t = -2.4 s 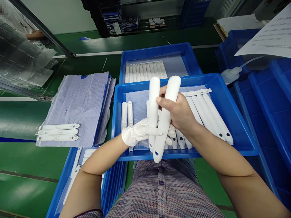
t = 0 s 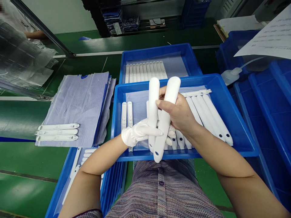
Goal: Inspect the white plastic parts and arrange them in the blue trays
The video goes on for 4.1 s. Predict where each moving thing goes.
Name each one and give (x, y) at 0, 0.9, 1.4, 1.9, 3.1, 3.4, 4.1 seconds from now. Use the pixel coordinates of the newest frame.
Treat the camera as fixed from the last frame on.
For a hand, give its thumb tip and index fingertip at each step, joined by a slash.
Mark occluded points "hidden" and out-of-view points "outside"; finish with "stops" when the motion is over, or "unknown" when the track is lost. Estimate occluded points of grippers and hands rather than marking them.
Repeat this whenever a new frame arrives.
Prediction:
long white plastic part: (153, 114) (154, 114) (154, 114) (153, 114) (146, 127) (144, 130) (145, 130)
long white plastic part: (166, 119) (167, 119) (166, 119) (166, 119) (180, 105) (177, 106) (174, 109)
left hand: (162, 133)/(173, 127) (163, 133)/(172, 128) (163, 133)/(172, 128) (163, 133)/(172, 128) (148, 113)/(161, 118) (150, 113)/(162, 110) (152, 112)/(158, 115)
right hand: (154, 102)/(156, 98) (156, 101)/(158, 98) (155, 101)/(158, 98) (155, 101)/(157, 98) (161, 99)/(159, 82) (157, 101)/(153, 91) (156, 107)/(152, 94)

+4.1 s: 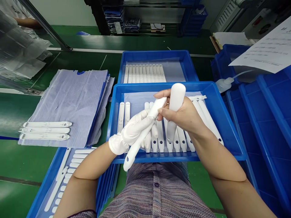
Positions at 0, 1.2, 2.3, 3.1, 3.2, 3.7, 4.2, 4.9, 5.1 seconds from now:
long white plastic part: (145, 132) (144, 131) (144, 131) (145, 131) (145, 131) (145, 130) (145, 130) (145, 122) (145, 122)
long white plastic part: (174, 113) (174, 112) (174, 111) (174, 111) (174, 111) (174, 110) (174, 110) (170, 111) (165, 118)
left hand: (153, 115)/(158, 117) (154, 113)/(158, 118) (153, 114)/(157, 117) (153, 113)/(158, 117) (153, 113)/(158, 117) (155, 114)/(158, 115) (154, 114)/(158, 115) (146, 109)/(153, 112) (142, 109)/(152, 112)
right hand: (157, 110)/(153, 97) (158, 111)/(153, 96) (157, 112)/(153, 96) (156, 110)/(153, 96) (156, 110)/(153, 96) (156, 111)/(153, 96) (156, 109)/(152, 95) (154, 103)/(152, 86) (149, 111)/(149, 100)

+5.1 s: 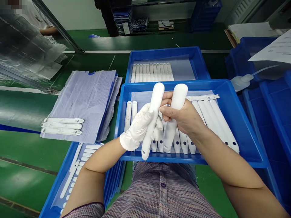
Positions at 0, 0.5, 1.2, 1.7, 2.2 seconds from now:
long white plastic part: (152, 121) (154, 118) (155, 118) (155, 119) (156, 129)
long white plastic part: (174, 117) (172, 120) (172, 120) (172, 119) (173, 130)
left hand: (151, 108)/(160, 111) (155, 110)/(160, 113) (156, 110)/(160, 112) (156, 110)/(161, 109) (160, 108)/(163, 116)
right hand: (158, 109)/(157, 99) (157, 109)/(160, 106) (157, 108)/(159, 106) (157, 110)/(159, 105) (158, 108)/(161, 107)

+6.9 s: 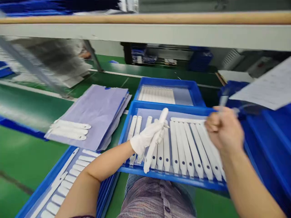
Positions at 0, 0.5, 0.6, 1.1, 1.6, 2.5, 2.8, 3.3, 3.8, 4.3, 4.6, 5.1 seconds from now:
left hand: (164, 123)/(167, 127) (164, 124)/(166, 133) (164, 124)/(166, 135) (165, 125)/(167, 135) (170, 131)/(168, 136) stops

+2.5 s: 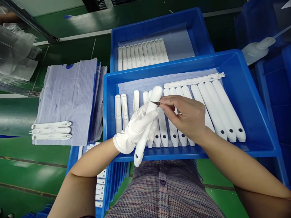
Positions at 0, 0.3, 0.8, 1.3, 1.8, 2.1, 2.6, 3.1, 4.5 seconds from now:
metal craft knife: (166, 107) (166, 107) (166, 107) (166, 106) (166, 107) (166, 107) (165, 108) (175, 96) (197, 117)
left hand: (159, 110)/(158, 115) (159, 110)/(158, 114) (159, 111)/(159, 115) (158, 110)/(157, 116) (159, 111)/(158, 115) (158, 111)/(158, 114) (159, 111)/(157, 116) (156, 109)/(161, 104) (158, 113)/(159, 121)
right hand: (162, 104)/(158, 108) (162, 105)/(158, 110) (161, 105)/(158, 110) (161, 103)/(158, 107) (160, 103)/(159, 109) (161, 104)/(157, 108) (161, 105)/(159, 109) (173, 94)/(176, 87) (174, 106)/(163, 114)

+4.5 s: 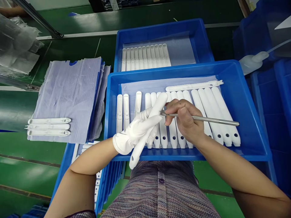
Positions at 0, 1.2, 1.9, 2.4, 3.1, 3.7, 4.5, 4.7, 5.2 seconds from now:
right hand: (179, 108)/(167, 115) (176, 111)/(165, 114) (173, 111)/(164, 115) (174, 107)/(164, 114) (176, 108)/(166, 114) stops

